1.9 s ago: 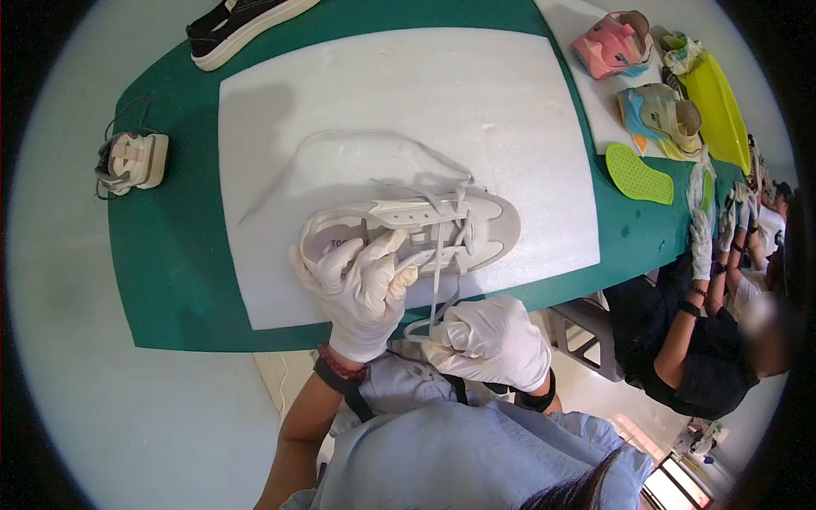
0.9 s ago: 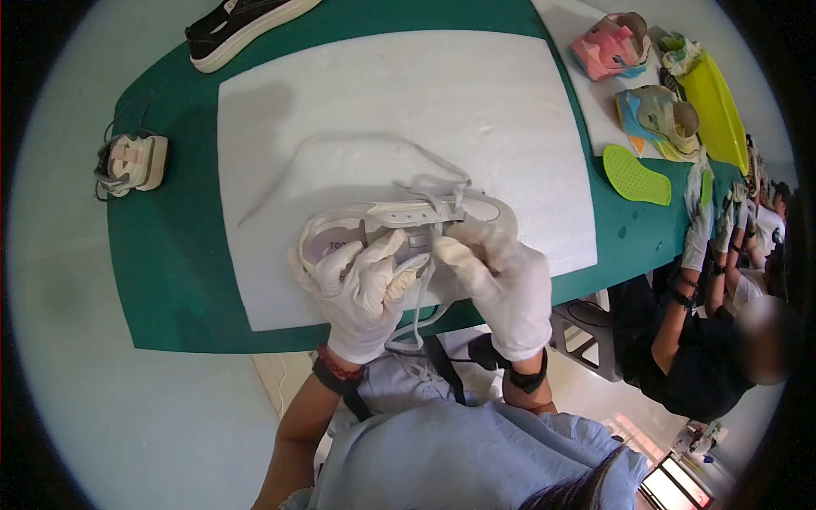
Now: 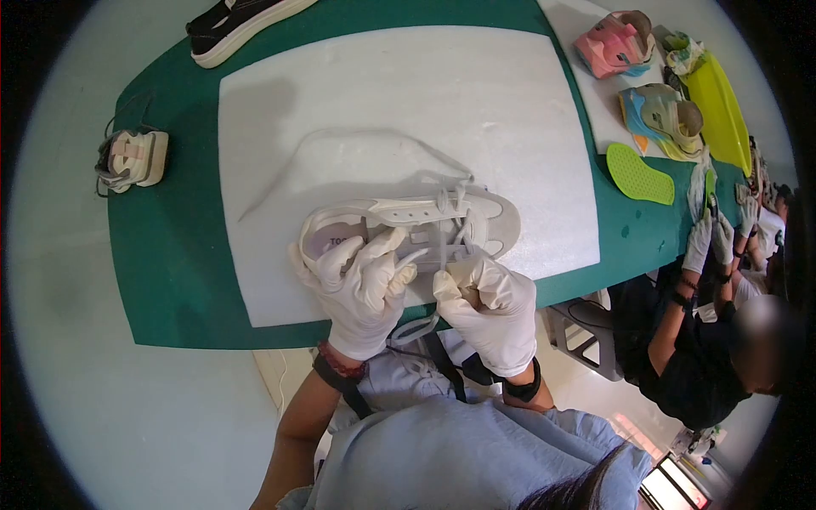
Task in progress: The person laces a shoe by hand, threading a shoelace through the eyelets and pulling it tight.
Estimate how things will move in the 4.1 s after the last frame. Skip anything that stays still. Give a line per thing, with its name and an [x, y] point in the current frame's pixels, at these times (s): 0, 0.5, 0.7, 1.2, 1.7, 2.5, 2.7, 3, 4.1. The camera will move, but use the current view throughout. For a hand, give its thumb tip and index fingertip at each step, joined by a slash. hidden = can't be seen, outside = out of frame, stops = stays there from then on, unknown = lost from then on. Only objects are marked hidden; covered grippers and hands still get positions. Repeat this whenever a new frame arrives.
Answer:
white sneaker: [412, 232] [413, 231] [413, 232] [413, 232] [331, 233] [415, 231] [416, 230] [413, 234] [411, 224]
white shoelace: [442, 232] [439, 233] [435, 236] [458, 245] [459, 237] [461, 226] [464, 229] [466, 231] [463, 238]
left hand: [416, 263]/[395, 253] [417, 265]/[396, 261] [416, 269]/[393, 265] [415, 264]/[393, 251] [407, 270]/[394, 253] [439, 295]/[404, 243] [429, 277]/[414, 249] [310, 304]/[311, 288] [411, 275]/[405, 259]
right hand: [436, 281]/[466, 295] [426, 303]/[450, 311] [422, 310]/[441, 317] [376, 375]/[391, 367] [423, 228]/[427, 182] [442, 300]/[446, 265] [433, 294]/[439, 272] [495, 230]/[504, 221] [479, 227]/[475, 218]

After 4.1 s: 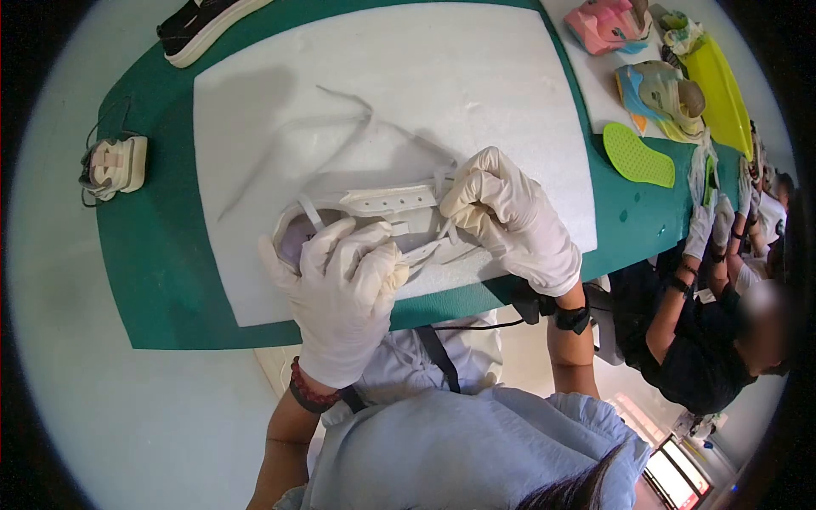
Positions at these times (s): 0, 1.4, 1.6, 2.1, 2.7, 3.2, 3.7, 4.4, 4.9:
white shoelace: [446, 229] [428, 249] [433, 244] [442, 237] [448, 222] stops
left hand: [393, 270]/[385, 253] [398, 264]/[393, 260] [397, 264]/[390, 260] [396, 265]/[387, 265] [399, 277]/[390, 256] [334, 317]/[303, 280] [209, 309]/[190, 293] [417, 258]/[399, 246] [421, 256]/[405, 261]
right hand: [463, 216]/[458, 208] [447, 236]/[461, 218] [442, 235]/[460, 214] [471, 231]/[460, 220] [473, 205]/[464, 196] stops

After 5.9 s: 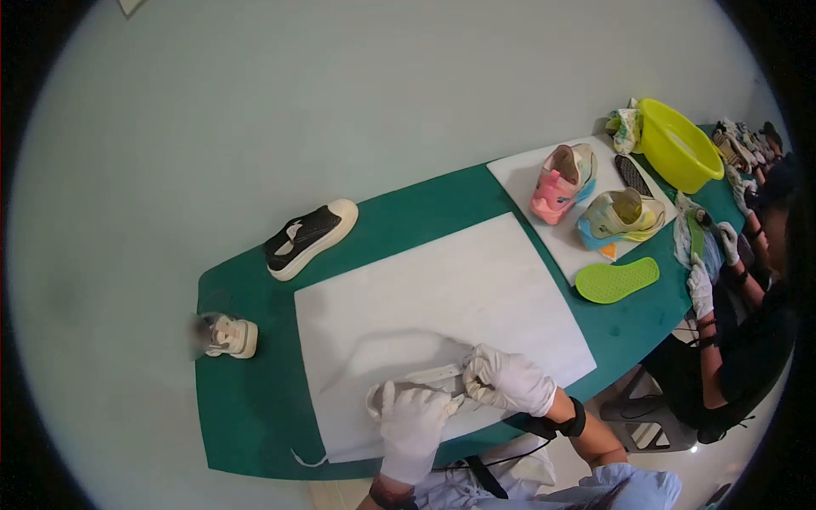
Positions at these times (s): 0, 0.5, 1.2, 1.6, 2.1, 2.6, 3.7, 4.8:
white shoelace: [462, 380] [464, 373] [473, 370] [473, 372] [469, 373] [463, 362] [468, 376] [474, 375]
right hand: [473, 383]/[475, 381] [475, 366]/[486, 368] [484, 350]/[487, 350] [488, 342]/[491, 344] [492, 355]/[482, 345] [480, 384]/[475, 376] [477, 363]/[477, 361] [486, 344]/[489, 344]

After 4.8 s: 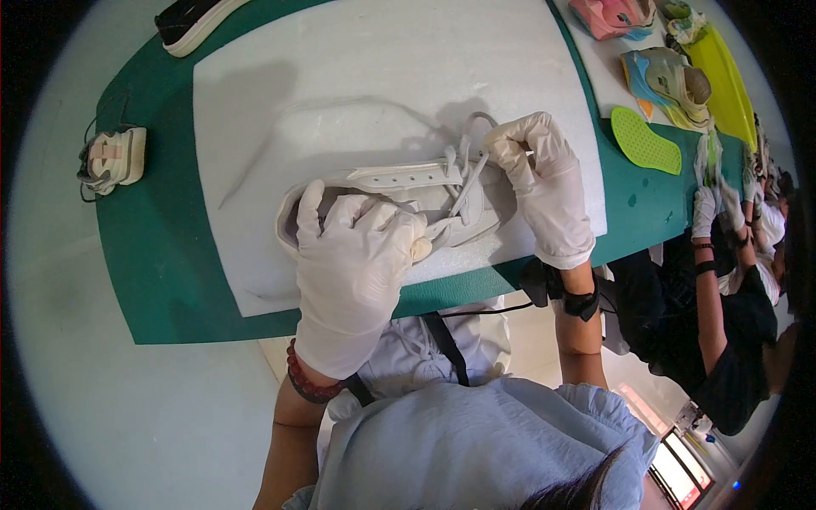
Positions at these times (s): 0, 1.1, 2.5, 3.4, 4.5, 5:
white shoelace: [464, 193] [453, 169] [462, 192] [465, 189] [454, 169] [458, 199]
right hand: [494, 147]/[499, 148] [479, 211]/[467, 191] [483, 166]/[485, 157] [498, 144]/[500, 140] [460, 200]/[473, 183] [484, 201]/[473, 180]

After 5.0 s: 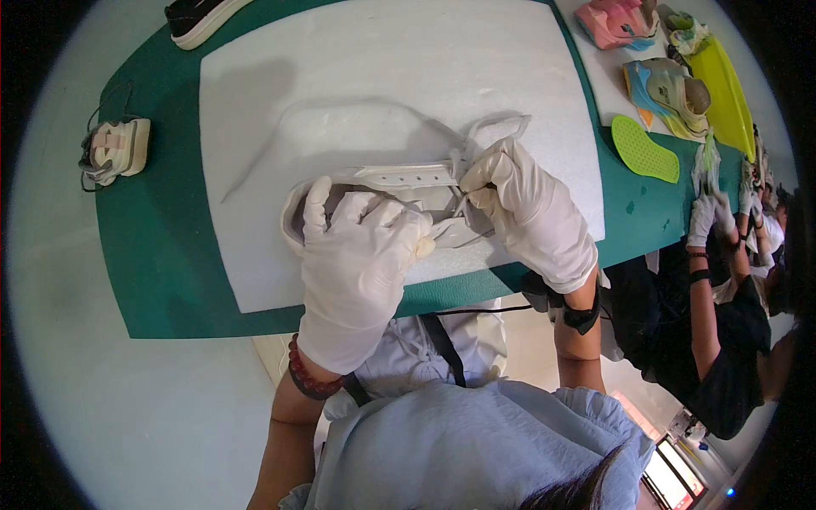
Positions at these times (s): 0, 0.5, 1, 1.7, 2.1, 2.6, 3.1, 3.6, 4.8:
left hand: [414, 248]/[418, 218] [406, 247]/[417, 214] [400, 248]/[419, 215] stops
right hand: [487, 205]/[478, 183] [494, 179]/[487, 169] [502, 158]/[501, 153] [517, 147]/[516, 141] [520, 141]/[522, 133] [532, 134]/[537, 126] [549, 138]/[551, 121] [484, 196]/[481, 172] [510, 165]/[509, 150]

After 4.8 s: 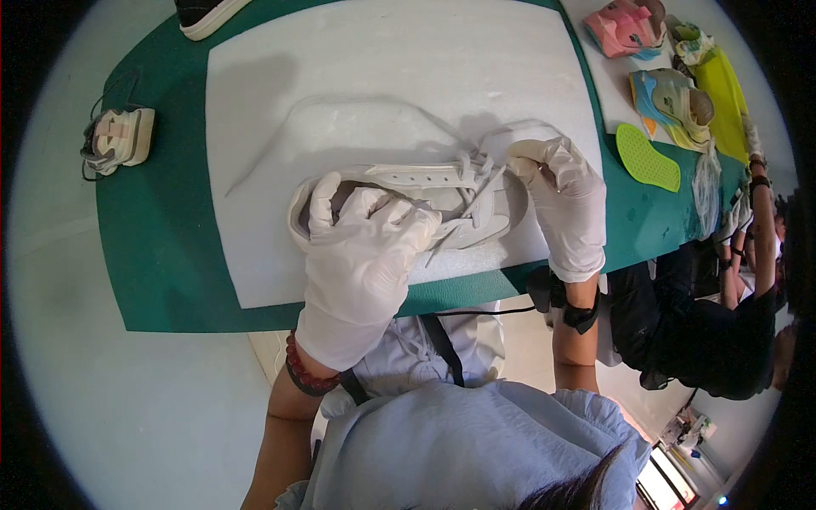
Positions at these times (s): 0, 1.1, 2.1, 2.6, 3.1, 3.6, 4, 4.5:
white shoelace: [481, 193] [484, 197] [489, 162] [479, 168] [471, 173] [464, 192] stops
left hand: [405, 243]/[428, 212] [405, 242]/[430, 214] [406, 245]/[427, 216] [411, 239]/[424, 214] [424, 246]/[426, 227] stops
right hand: [518, 168]/[517, 153] [559, 142]/[565, 135] [538, 123]/[550, 64] [500, 217]/[514, 204] [458, 213]/[475, 200] [465, 226]/[481, 222] [473, 249]/[487, 244] [482, 242]/[495, 228]

